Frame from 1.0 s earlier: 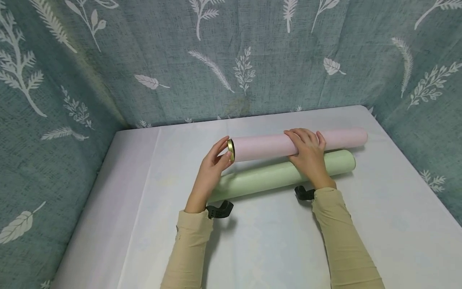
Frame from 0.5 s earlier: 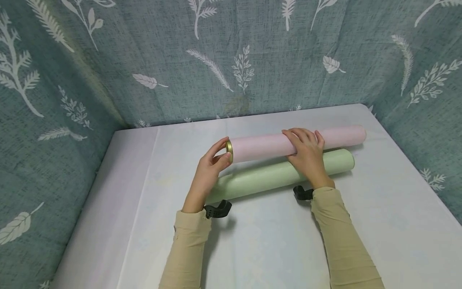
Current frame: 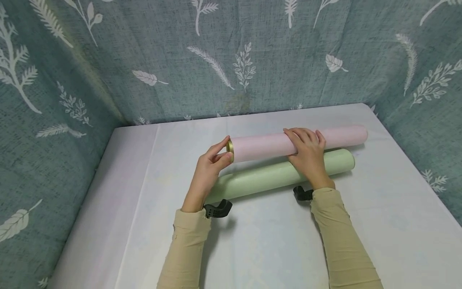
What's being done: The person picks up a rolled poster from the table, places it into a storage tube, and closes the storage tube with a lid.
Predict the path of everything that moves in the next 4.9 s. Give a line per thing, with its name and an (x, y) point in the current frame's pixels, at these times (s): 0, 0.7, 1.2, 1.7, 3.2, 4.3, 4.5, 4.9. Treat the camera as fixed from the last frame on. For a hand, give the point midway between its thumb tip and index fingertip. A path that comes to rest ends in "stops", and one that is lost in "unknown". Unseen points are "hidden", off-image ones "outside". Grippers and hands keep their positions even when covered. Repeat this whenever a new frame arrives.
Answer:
pink storage tube: (298, 142) (298, 142) (298, 142) (297, 140) (275, 141) (264, 141) stops
gold tube lid: (230, 150) (231, 151) (231, 150) (230, 150) (206, 151) (193, 151) stops
left hand: (225, 145) (225, 149) (227, 148) (228, 148) (206, 161) (192, 158) (191, 158) (190, 162)

